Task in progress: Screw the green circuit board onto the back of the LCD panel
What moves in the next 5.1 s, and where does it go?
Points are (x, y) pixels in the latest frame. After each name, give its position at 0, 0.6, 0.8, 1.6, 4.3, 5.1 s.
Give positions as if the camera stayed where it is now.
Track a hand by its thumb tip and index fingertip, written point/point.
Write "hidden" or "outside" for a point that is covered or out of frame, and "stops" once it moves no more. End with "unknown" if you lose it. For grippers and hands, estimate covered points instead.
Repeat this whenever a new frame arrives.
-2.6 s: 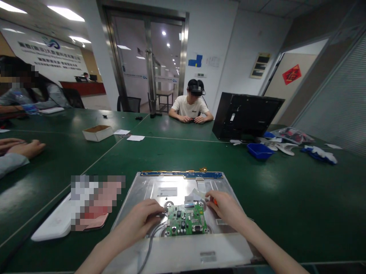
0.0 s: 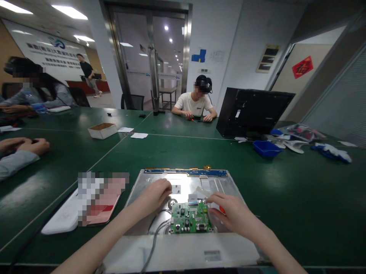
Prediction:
green circuit board: (190, 218) (189, 217) (189, 218) (188, 207) (198, 205) (198, 205)
orange-handled screwdriver: (221, 209) (217, 228) (217, 231) (221, 210) (229, 187) (209, 183)
left hand: (169, 192)/(170, 195) (161, 215)/(162, 217) (165, 225)/(169, 218) (172, 212)/(169, 217) (150, 179)/(154, 177) (183, 178)/(184, 178)
right hand: (212, 209)/(205, 205) (208, 229)/(202, 214) (208, 228)/(201, 216) (206, 205)/(204, 207) (228, 166)/(228, 160) (205, 166)/(206, 169)

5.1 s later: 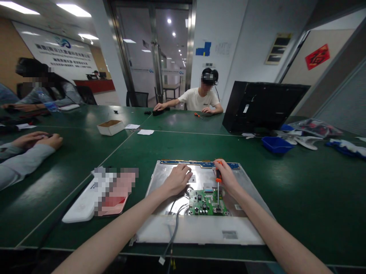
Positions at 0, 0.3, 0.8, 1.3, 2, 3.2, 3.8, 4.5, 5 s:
orange-handled screwdriver: (218, 179) (210, 166) (209, 172) (209, 172) (207, 169) (212, 160) (202, 167) stops
left hand: (192, 173)/(192, 174) (189, 172)/(190, 174) (185, 178)/(187, 180) (191, 187)/(192, 188) stops
right hand: (214, 162)/(214, 165) (209, 151)/(211, 156) (209, 157)/(209, 161) (209, 157)/(209, 162) (211, 156)/(209, 161) (215, 159)/(223, 149) (200, 172)/(208, 153) (201, 170)/(209, 152) (201, 170)/(208, 152)

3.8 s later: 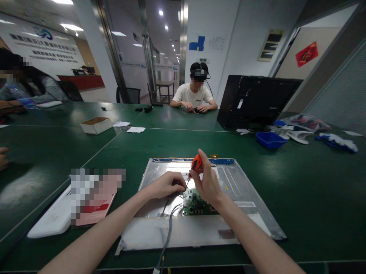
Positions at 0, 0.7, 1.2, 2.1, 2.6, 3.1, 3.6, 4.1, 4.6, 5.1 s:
orange-handled screwdriver: (194, 167) (196, 165) (196, 164) (205, 158) (198, 163) (193, 166) (191, 167) stops
right hand: (192, 172)/(200, 150) (193, 169)/(201, 149) (193, 169)/(200, 150) (202, 161)/(213, 141) (195, 168)/(201, 149) (191, 171)/(195, 152) (188, 173)/(192, 154) (187, 174)/(191, 155) stops

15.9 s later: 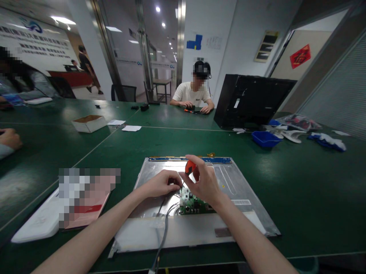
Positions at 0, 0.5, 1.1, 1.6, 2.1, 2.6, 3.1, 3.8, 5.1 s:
right hand: (184, 173)/(186, 158) (187, 173)/(187, 156) (184, 170)/(182, 167) (186, 170)/(185, 166) (181, 172)/(184, 166) (183, 167)/(186, 163) (178, 170)/(185, 163) (176, 171)/(186, 165) (186, 172)/(184, 167)

